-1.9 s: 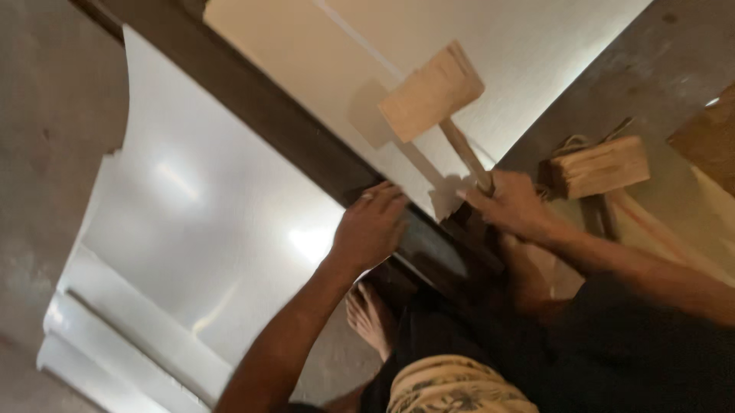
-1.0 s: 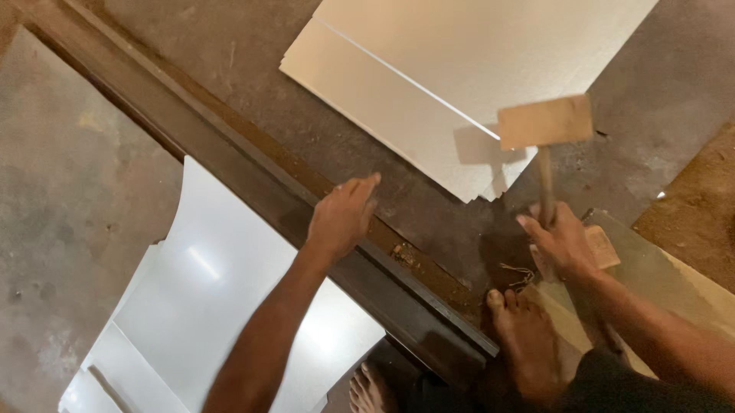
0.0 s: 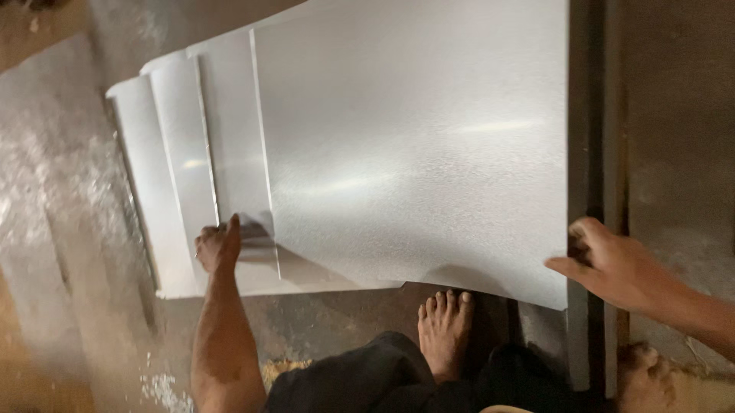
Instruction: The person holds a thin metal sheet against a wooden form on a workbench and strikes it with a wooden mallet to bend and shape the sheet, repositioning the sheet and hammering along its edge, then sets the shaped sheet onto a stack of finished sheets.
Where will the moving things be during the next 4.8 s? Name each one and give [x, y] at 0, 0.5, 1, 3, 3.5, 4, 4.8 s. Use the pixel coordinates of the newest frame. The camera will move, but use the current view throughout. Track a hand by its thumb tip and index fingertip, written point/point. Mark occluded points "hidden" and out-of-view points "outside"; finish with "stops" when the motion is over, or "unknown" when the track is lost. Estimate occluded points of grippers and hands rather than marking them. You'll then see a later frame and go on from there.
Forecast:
wooden mallet with smooth block head: outside outside outside [710, 310] [686, 318] [702, 210] [700, 92]
creased thin metal sheet with folded lip: [385, 155] [696, 156] outside hidden outside outside outside
left hand: [236, 216]/[218, 231] [354, 160]/[350, 155] [625, 154]/[612, 147] unknown
right hand: [559, 263]/[584, 247] [697, 330]/[712, 324] outside [688, 360]/[682, 366] [692, 384]/[703, 388] [679, 268]/[697, 278] [685, 157]/[707, 168]

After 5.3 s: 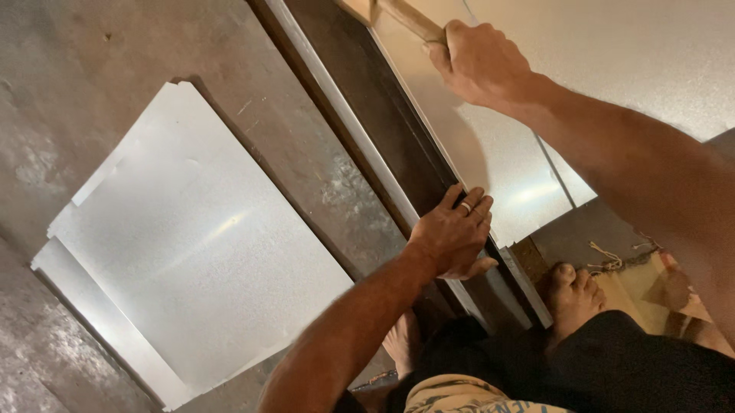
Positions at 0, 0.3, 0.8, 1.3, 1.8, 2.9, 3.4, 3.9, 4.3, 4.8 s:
wooden mallet with smooth block head: [390, 9] outside outside [467, 91] [535, 133] outside stops
creased thin metal sheet with folded lip: [586, 75] [595, 53] [601, 66] [613, 127] [661, 177] outside hidden hidden hidden outside
thin metal sheet with small dent: [195, 235] [195, 235] [195, 235] [195, 235] [195, 235] [195, 235] [195, 235] [206, 267] [187, 286] [259, 231]
left hand: [494, 266]/[485, 210] [492, 267]/[482, 211] [492, 268]/[482, 213] [490, 267]/[483, 212] [485, 263]/[476, 217] [538, 72]/[521, 16] [328, 300]/[340, 267] [347, 281]/[346, 259] [272, 272]/[273, 269] [296, 250]/[274, 234]
right hand: [428, 40]/[452, 41] [404, 10]/[420, 29] [425, 35]/[441, 51] [489, 147]/[503, 155] [559, 202]/[562, 220] [678, 131]/[673, 125] [574, 266]/[575, 269] [568, 252]/[574, 252] [516, 215]/[524, 210] [383, 193]/[385, 176]

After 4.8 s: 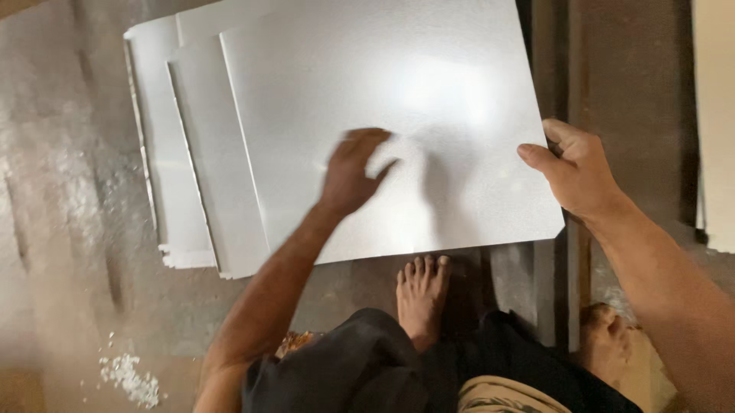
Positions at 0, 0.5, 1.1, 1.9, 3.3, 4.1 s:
thin metal sheet with small dent: [367, 132] [374, 122] [378, 132] [431, 133] [405, 101] [399, 112]
left hand: [387, 169]/[379, 142] [259, 210]/[235, 208] [262, 205]/[243, 204] [441, 275]/[442, 254] [439, 281]/[438, 267] [421, 294]/[418, 280]
right hand: [522, 150]/[523, 141] [621, 197]/[636, 182] [588, 200]/[588, 196] [640, 226]/[682, 182] [582, 245]/[593, 205] [525, 271]/[530, 266]

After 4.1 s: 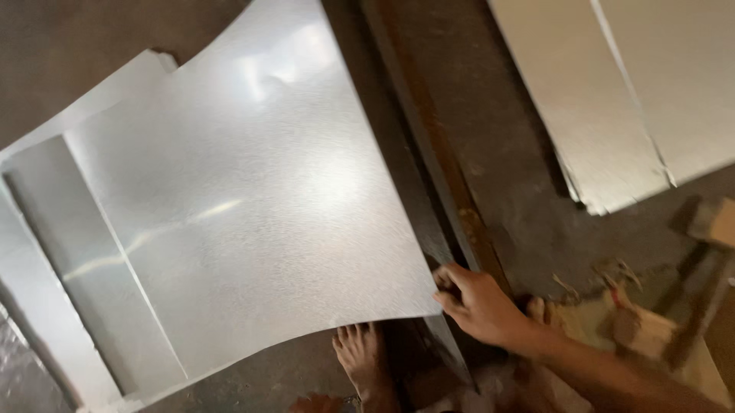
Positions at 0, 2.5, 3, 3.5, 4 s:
wooden mallet with worn, cracked head: [641, 335] [493, 308] [549, 296] [515, 323] [588, 305]
thin metal sheet with small dent: [230, 206] hidden hidden hidden [236, 260]
right hand: [436, 296]/[441, 285] [515, 384]/[523, 377] [525, 353]/[546, 359] [529, 364]/[542, 373] [561, 327]/[545, 338]

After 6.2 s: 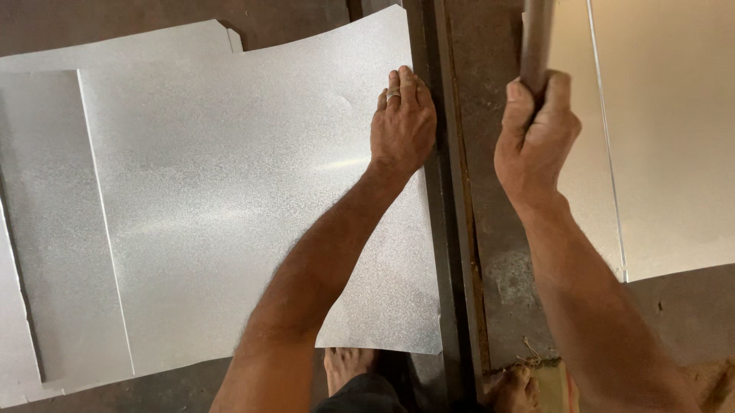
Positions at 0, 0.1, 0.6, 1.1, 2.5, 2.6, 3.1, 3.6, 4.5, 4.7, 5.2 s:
wooden mallet with worn, cracked head: [537, 23] [547, 18] [530, 4] [481, 2] [507, 190] [458, 183] [496, 264] [515, 310] [496, 191] [496, 144] [554, 105]
thin metal sheet with small dent: [224, 212] [225, 210] [225, 210] [228, 210] [241, 216] [241, 213] [233, 210] [227, 212] [357, 127] [273, 199] [284, 195]
left hand: [418, 105]/[410, 74] [419, 105]/[411, 74] [414, 106]/[408, 75] [409, 105]/[403, 76] [409, 245]/[402, 161] [408, 244]/[402, 161] [405, 244]/[402, 162] [400, 240]/[397, 162] [398, 184]/[392, 97] [404, 191]/[397, 109] [411, 189]/[404, 102]
right hand: [512, 89]/[508, 97] [507, 92]/[509, 95] [509, 94]/[503, 103] [490, 86]/[477, 104] [497, 245]/[495, 250] [485, 257]/[491, 268] [499, 321]/[500, 331] [508, 386]/[517, 392] [495, 263]/[487, 267] [500, 216]/[497, 219] [524, 119]/[499, 133]

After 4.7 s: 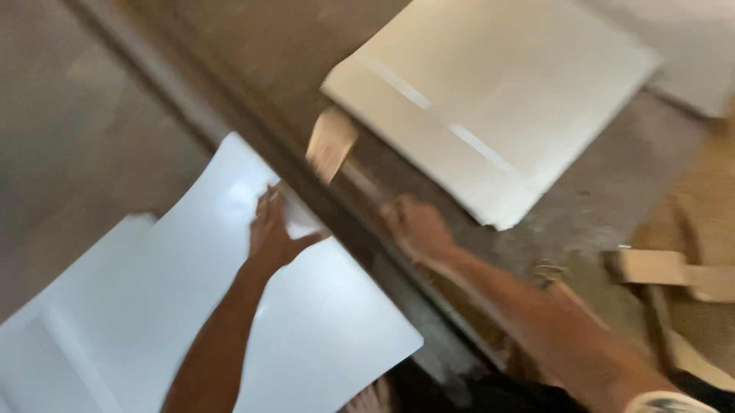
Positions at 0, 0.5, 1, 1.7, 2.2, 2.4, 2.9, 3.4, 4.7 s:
wooden mallet with worn, cracked head: [347, 164] [364, 116] [322, 118] [374, 138] [374, 142] [333, 177] [471, 182] [398, 184] [381, 149]
thin metal sheet with small dent: [224, 315] [229, 305] [234, 301] [231, 305] [230, 310] [229, 314] [233, 318] [234, 324] [235, 303]
right hand: [387, 208]/[396, 211] [353, 137]/[349, 156] [321, 143]/[326, 164] [366, 164]/[362, 180] [368, 169]/[367, 177] [376, 216]/[389, 220] [434, 240]/[438, 245] [415, 246]/[414, 261] [369, 178]/[369, 194]

